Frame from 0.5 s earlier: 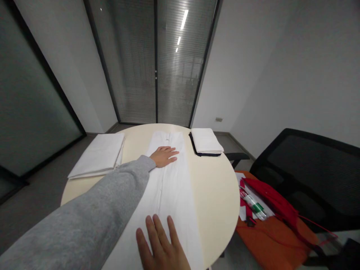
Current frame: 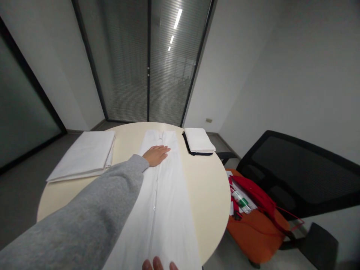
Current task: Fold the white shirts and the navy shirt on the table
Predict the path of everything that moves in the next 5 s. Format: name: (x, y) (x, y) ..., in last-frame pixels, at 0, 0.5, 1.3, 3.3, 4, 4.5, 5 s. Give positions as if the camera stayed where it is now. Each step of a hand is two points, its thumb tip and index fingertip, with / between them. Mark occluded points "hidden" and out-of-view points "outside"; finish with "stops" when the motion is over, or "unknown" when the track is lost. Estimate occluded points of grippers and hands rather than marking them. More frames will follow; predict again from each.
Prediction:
white button-up shirt: (157, 197) (157, 197) (158, 174) (159, 181) (160, 185) (159, 181) (158, 185)
left hand: (167, 155)/(170, 150) (169, 165)/(170, 157) (145, 137)/(141, 131) (149, 139)/(147, 134) (144, 145)/(145, 145) (141, 148)/(138, 147) (142, 149)/(135, 135)

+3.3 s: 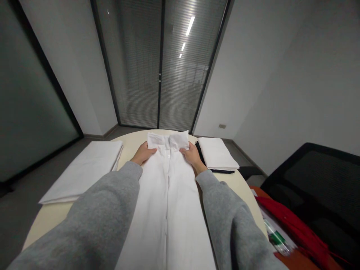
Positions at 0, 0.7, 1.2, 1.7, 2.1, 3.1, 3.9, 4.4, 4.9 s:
white button-up shirt: (168, 204) (169, 215) (168, 209) (167, 223) (166, 235) (166, 220) (164, 217) (164, 245) (164, 201)
left hand: (158, 151)/(156, 144) (151, 161)/(153, 161) (147, 164)/(145, 161) (148, 172)/(141, 150) (136, 245)/(123, 194) (163, 228)/(165, 225) (130, 173)/(129, 174) (149, 175)/(150, 170) (153, 139)/(153, 136)

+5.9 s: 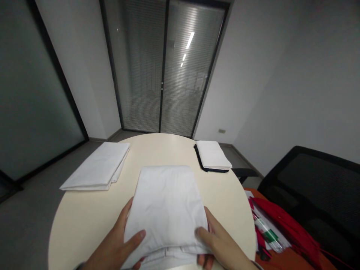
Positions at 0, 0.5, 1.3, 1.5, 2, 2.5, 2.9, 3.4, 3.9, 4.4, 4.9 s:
white button-up shirt: (167, 211) (167, 215) (166, 207) (166, 207) (166, 207) (166, 207) (166, 207) (166, 207) (166, 207) (167, 194) (162, 198)
left hand: (144, 224)/(135, 198) (139, 234)/(138, 202) (138, 245)/(146, 217) (132, 234)/(140, 213) (166, 181)/(170, 171) (168, 185)/(170, 171) (163, 181)/(162, 169) (181, 243)/(192, 211) (178, 220)/(189, 210) (179, 239)/(190, 209) (175, 205)/(178, 190)
right hand: (194, 229)/(191, 212) (198, 239)/(197, 205) (170, 198)/(170, 174) (153, 199)/(154, 177) (162, 192)/(159, 186) (166, 179)/(168, 168) (177, 176)/(181, 167) (180, 174)/(180, 168) (166, 172)/(167, 169) (168, 171)/(171, 169) (171, 179)/(166, 173)

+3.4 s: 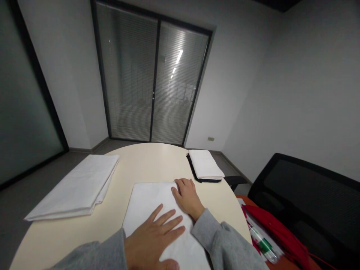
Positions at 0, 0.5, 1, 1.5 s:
white button-up shirt: (163, 227) (163, 227) (162, 216) (158, 225)
left hand: outside/(189, 232) (174, 244)/(186, 230) outside/(187, 230) (170, 226)/(172, 208)
right hand: (174, 188)/(173, 182) (159, 187)/(159, 183) (161, 186)/(164, 183) (165, 196)/(160, 189)

